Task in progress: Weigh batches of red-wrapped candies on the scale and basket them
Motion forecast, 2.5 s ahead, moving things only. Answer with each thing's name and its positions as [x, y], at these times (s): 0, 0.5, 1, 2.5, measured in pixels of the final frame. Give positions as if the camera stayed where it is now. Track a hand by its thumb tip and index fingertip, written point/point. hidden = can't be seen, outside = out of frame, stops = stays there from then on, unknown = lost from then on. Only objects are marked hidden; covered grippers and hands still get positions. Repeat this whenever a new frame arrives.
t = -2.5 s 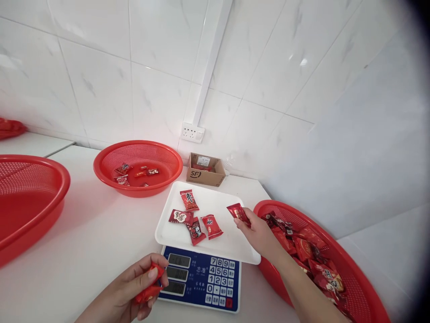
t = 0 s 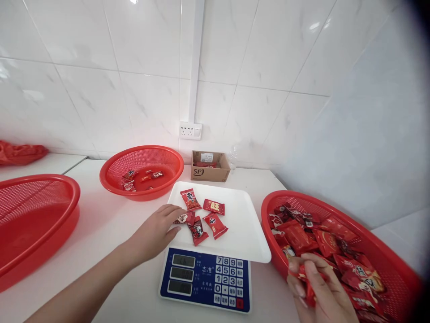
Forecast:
dark red candy with white floral print: [185, 218] [179, 227] [170, 273] [335, 283]
small orange-red candy: [308, 280] [256, 250] [211, 209] [202, 205]
left hand: [179, 225]/[190, 215] [177, 230]/[184, 227] [168, 269]/[176, 259] [201, 226]/[194, 200]
right hand: [303, 262]/[299, 260] [246, 243]/[244, 235] [208, 210]/[205, 187] [307, 259]/[306, 249]

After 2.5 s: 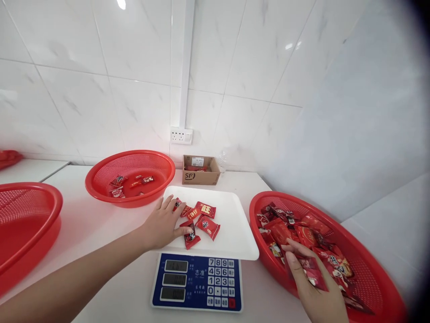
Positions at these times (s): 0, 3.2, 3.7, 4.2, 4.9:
red candy with black character: [179, 206] [193, 200] stops
dark red candy with white floral print: [313, 273] hidden hidden hidden [291, 265]
dark red candy with black and white print: [190, 236] [190, 236] [190, 236] [190, 236] [193, 222]
red plastic basket: [130, 178] [104, 180] [120, 184] [123, 183] [126, 182]
left hand: [194, 229]/[186, 204] [105, 212]/[111, 197] [82, 223]/[116, 195] unknown

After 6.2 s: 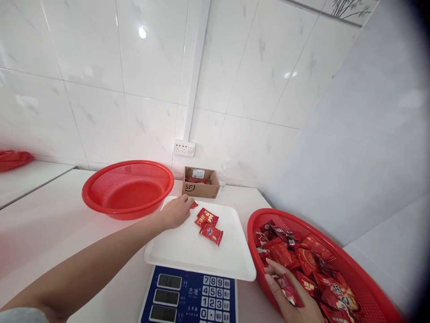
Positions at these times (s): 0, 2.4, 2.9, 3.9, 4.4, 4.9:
dark red candy with white floral print: [289, 291] hidden [224, 236] [190, 217] stops
left hand: [187, 207]/[192, 203] [138, 190]/[134, 174] [140, 231]/[139, 221] [139, 231]/[141, 225] stops

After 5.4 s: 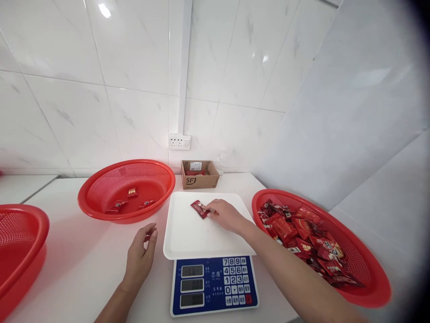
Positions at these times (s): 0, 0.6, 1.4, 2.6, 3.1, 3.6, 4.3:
right hand: [212, 213]/[204, 212] [214, 211]/[210, 209] [217, 209]/[218, 207] [291, 221]/[283, 209] [292, 219]/[280, 211] [270, 228]/[270, 228] [267, 208]/[270, 208]

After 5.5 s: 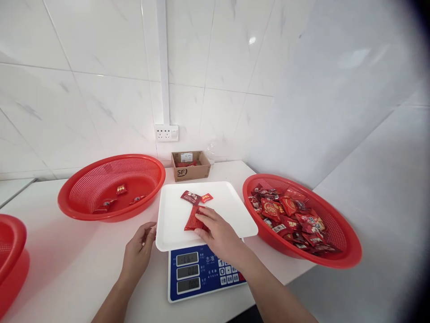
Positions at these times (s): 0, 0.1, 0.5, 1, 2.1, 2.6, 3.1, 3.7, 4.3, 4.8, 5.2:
small red candy with gold lettering: hidden hidden hidden hidden hidden hidden hidden hidden [268, 196] [217, 215] [213, 205]
right hand: [195, 228]/[194, 213] [194, 231]/[192, 215] [208, 213]/[196, 209] [196, 228]/[188, 218] [281, 236]/[261, 222] [273, 214]/[266, 213] [269, 232]/[258, 219] [266, 230]/[258, 226] [267, 197]/[262, 195] [216, 216]/[210, 216] [211, 206]/[205, 203]

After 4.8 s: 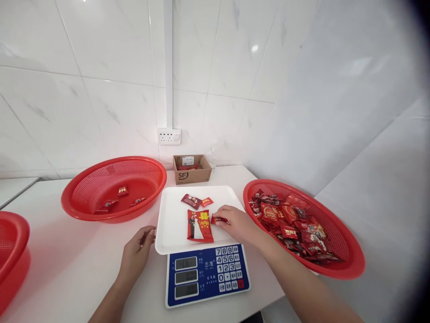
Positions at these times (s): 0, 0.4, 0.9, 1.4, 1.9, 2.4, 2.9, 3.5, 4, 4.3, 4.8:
small red candy with gold lettering: [218, 220] [213, 209] stops
small dark red candy with white lettering: hidden hidden hidden hidden hidden [263, 188] [204, 205] [198, 209] stops
right hand: [216, 220]/[210, 220] [211, 210]/[206, 207] [265, 218]/[256, 211] [256, 198]/[257, 194] [254, 197]/[255, 194] [258, 189]/[260, 191] [211, 204]/[201, 202] [207, 220]/[201, 211] [275, 232]/[270, 232] stops

